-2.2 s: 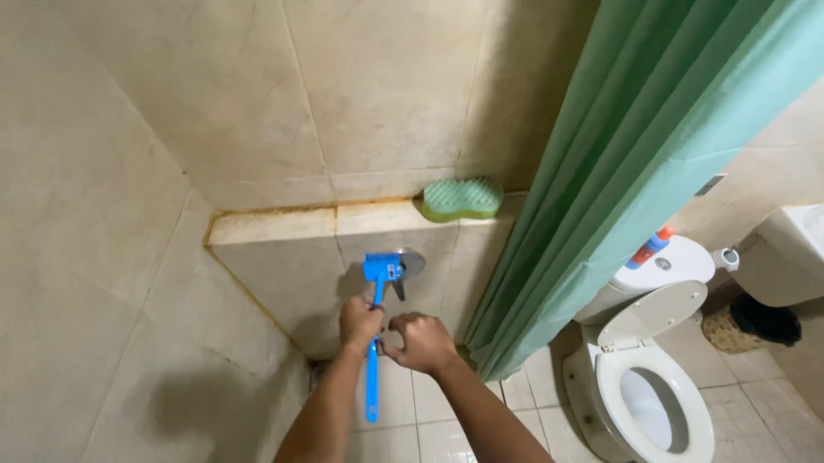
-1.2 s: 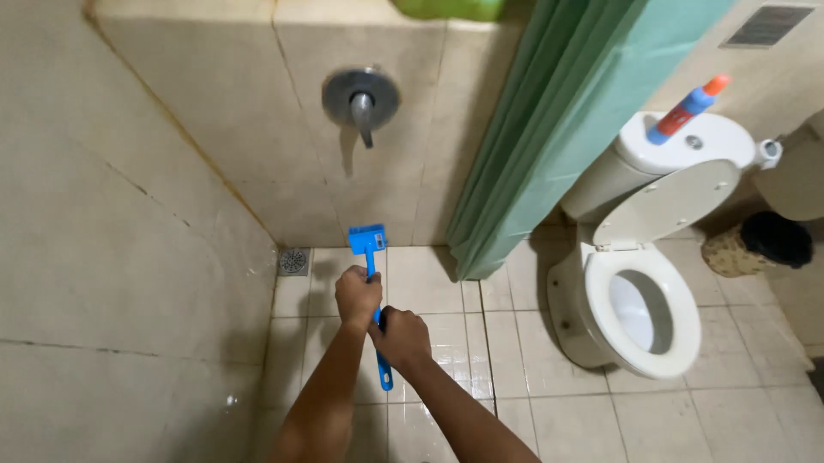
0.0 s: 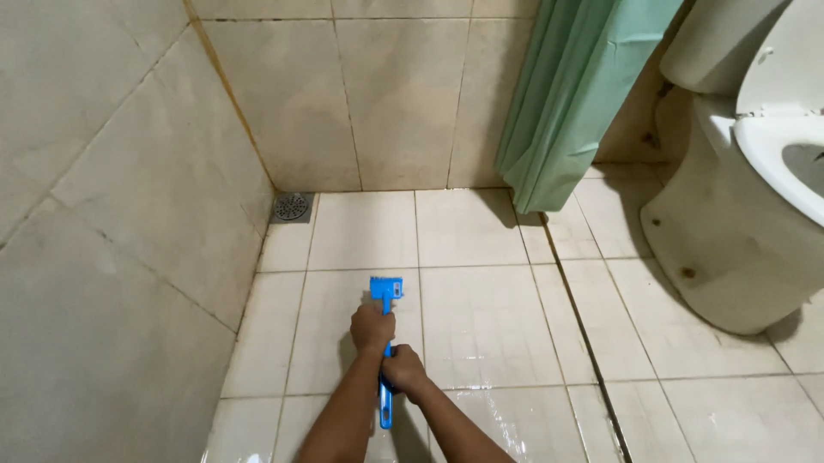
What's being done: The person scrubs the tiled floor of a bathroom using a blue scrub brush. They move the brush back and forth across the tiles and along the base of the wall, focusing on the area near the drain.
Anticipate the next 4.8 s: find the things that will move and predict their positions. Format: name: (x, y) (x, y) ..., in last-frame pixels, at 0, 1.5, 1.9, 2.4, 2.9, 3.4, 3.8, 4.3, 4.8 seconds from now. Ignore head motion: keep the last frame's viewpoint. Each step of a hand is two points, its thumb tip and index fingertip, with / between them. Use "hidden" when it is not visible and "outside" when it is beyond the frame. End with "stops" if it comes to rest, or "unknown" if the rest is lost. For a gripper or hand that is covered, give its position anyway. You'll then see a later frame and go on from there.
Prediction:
blue scrub brush: (386, 291) (381, 311) (377, 290) (386, 284) (376, 292) (387, 294) (390, 312) (388, 324) (387, 336)
left hand: (387, 311)/(387, 319) (384, 324)/(381, 322) (386, 308)/(381, 301) (389, 304)/(383, 287) (379, 310)/(374, 300) (392, 313)/(388, 308) (392, 320)/(384, 311) (398, 344)/(386, 335) (388, 351)/(387, 340)
right hand: (382, 357)/(382, 367) (374, 358)/(383, 364) (386, 344)/(386, 349) (384, 339)/(396, 337) (388, 338)/(389, 337) (403, 336)/(398, 345) (395, 350)/(390, 360) (395, 370)/(390, 380) (394, 378)/(388, 387)

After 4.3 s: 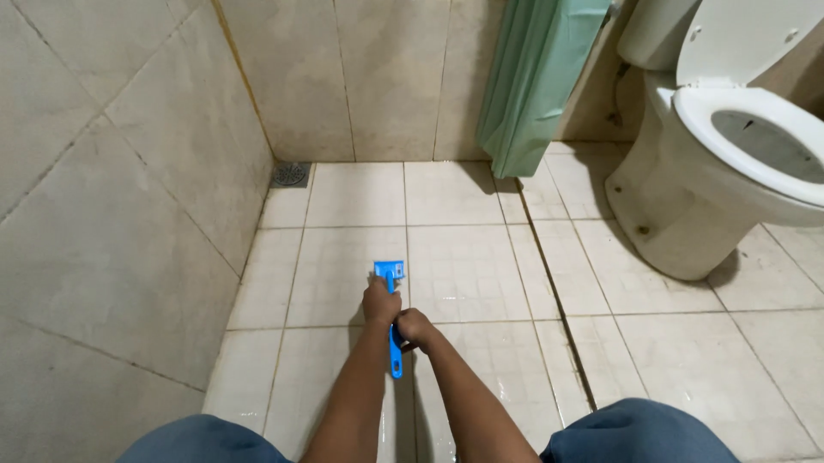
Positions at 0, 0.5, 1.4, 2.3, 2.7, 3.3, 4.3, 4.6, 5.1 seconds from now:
blue scrub brush: (389, 271) (387, 285) (387, 283) (379, 310) (385, 303) (384, 290) (386, 296) (386, 303) (383, 297)
left hand: (399, 292)/(386, 285) (388, 302)/(388, 293) (387, 299)/(386, 291) (385, 324)/(376, 328) (381, 317)/(378, 314) (383, 300)/(378, 302) (387, 312)/(384, 312) (388, 317)/(383, 316) (386, 311)/(379, 309)
right hand: (395, 317)/(390, 329) (393, 325)/(387, 336) (388, 314)/(388, 335) (377, 361)/(368, 337) (384, 355)/(376, 336) (389, 338)/(384, 333) (390, 348)/(387, 343) stops

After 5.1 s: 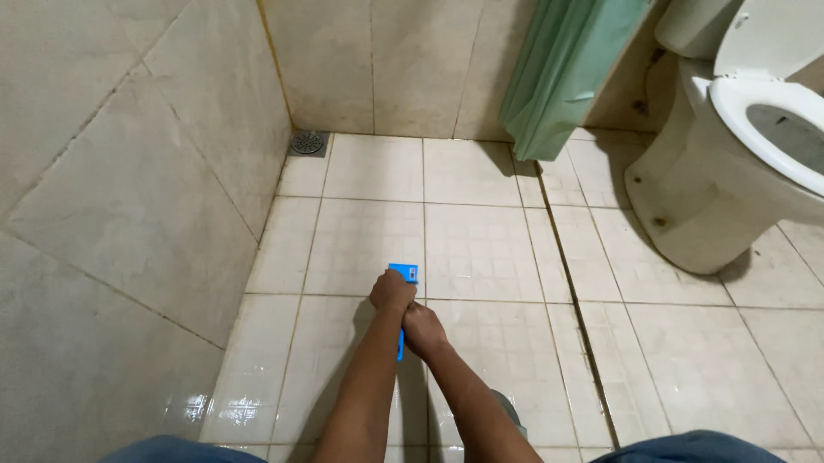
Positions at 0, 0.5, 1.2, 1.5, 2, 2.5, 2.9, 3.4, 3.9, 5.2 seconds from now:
blue scrub brush: (404, 273) (398, 262) (392, 266) (388, 271) (381, 277) (371, 258) (364, 253) (366, 270) (363, 280) (356, 243)
left hand: (407, 286)/(399, 284) (401, 275)/(394, 275) (388, 275)/(388, 276) (389, 282)/(387, 282) (384, 289)/(381, 290) (364, 268)/(363, 271) (358, 258)/(360, 264) (358, 277)/(356, 276) (355, 289)/(352, 287) (358, 254)/(355, 260)
right hand: (404, 322)/(402, 317) (405, 312)/(399, 306) (395, 317)/(392, 310) (393, 323)/(391, 317) (378, 330)/(380, 325) (380, 300)/(374, 269) (369, 291)/(361, 264) (365, 316)/(364, 300) (347, 332)/(345, 316) (359, 286)/(357, 275)

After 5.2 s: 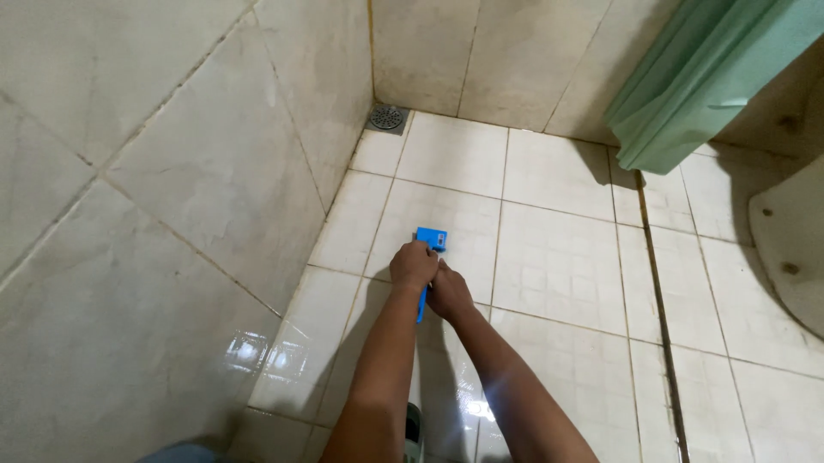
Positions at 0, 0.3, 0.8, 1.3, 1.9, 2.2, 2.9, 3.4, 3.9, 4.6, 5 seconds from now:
blue scrub brush: (431, 239) (428, 254) (412, 259) (430, 270) (434, 256) (432, 250) (449, 235) (448, 248) (446, 255) stops
left hand: (433, 252)/(428, 256) (425, 262)/(420, 262) (429, 278)/(426, 277) (422, 279)/(416, 279) (428, 268)/(422, 264) (437, 269)/(431, 265) (450, 257)/(448, 256) (448, 271)/(446, 271) (444, 273)/(441, 272) (443, 272)/(435, 273) (443, 267)/(435, 267)
right hand: (427, 284)/(426, 272) (405, 302)/(410, 288) (399, 316)/(400, 309) (420, 318)/(420, 288) (413, 313)/(423, 295) (416, 301)/(421, 306) (438, 292)/(442, 299) (423, 320)/(434, 325) (425, 315)/(440, 309) (441, 306)/(435, 308) (441, 303)/(436, 304)

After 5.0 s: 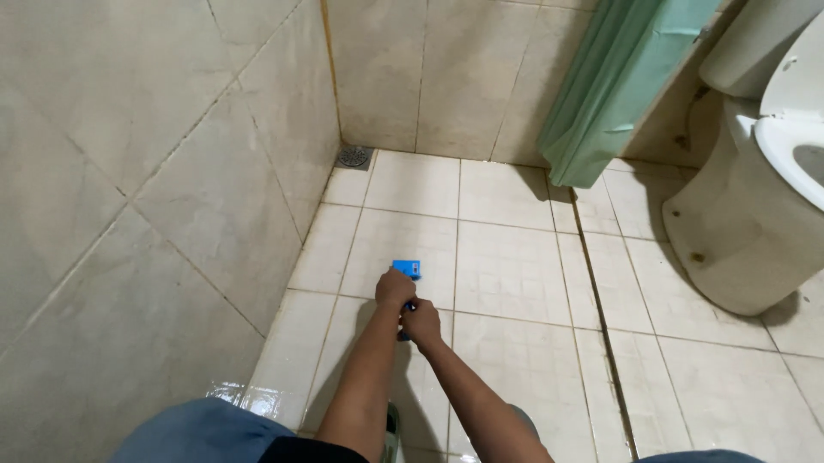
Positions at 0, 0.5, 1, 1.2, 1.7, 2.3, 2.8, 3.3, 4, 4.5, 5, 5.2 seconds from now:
blue scrub brush: (407, 269) (402, 269) (396, 265) (395, 262) (393, 263) (395, 262) (391, 259) (388, 251) (367, 225) (350, 211) (336, 196) (335, 194)
left hand: (406, 280)/(399, 281) (405, 284)/(400, 284) (397, 279)/(392, 277) (395, 281)/(388, 276) (395, 281)/(392, 279) (397, 281)/(395, 281) (396, 277)/(393, 276) (391, 268)/(388, 267) (369, 245)/(366, 247) (357, 238)/(356, 239) (345, 222)/(346, 223) (345, 219)/(345, 220)
right hand: (403, 306)/(399, 309) (395, 307)/(400, 309) (386, 305)/(390, 306) (384, 304)/(388, 304) (388, 303)/(391, 299) (391, 304)/(394, 298) (386, 303)/(388, 311) (382, 296)/(389, 304) (363, 267)/(369, 274) (354, 263)/(359, 268) (343, 243)/(348, 248) (344, 238)/(347, 243)

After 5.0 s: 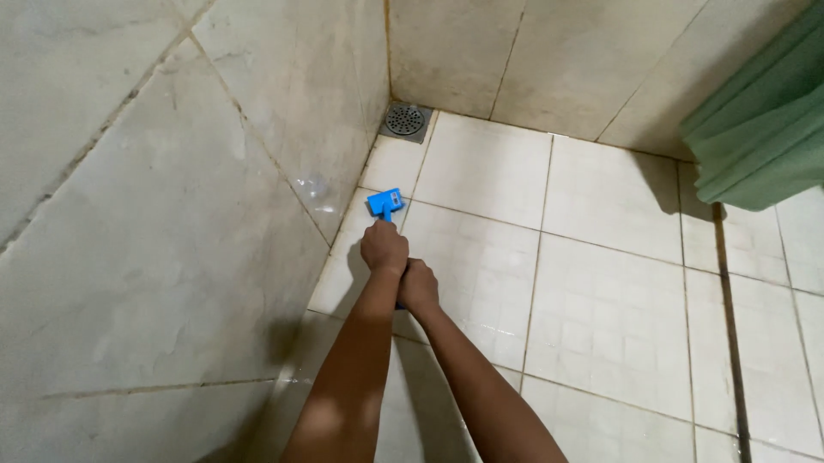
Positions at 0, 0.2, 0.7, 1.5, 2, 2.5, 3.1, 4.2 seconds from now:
blue scrub brush: (385, 203) (383, 199) (379, 203) (374, 264) (386, 298) (420, 315) (540, 323) (485, 329)
left hand: (394, 238)/(396, 237) (395, 232)/(395, 232) (394, 237)/(395, 238) (396, 285)/(392, 283) (413, 311)/(408, 307) (447, 334)/(442, 332) (545, 344)/(536, 346) (479, 338)/(474, 334)
right hand: (390, 274)/(396, 277) (392, 267)/(395, 270) (397, 285)/(400, 277) (405, 340)/(412, 325) (422, 374)/(425, 355) (459, 404)/(461, 395) (549, 410)/(540, 405) (456, 405)/(463, 406)

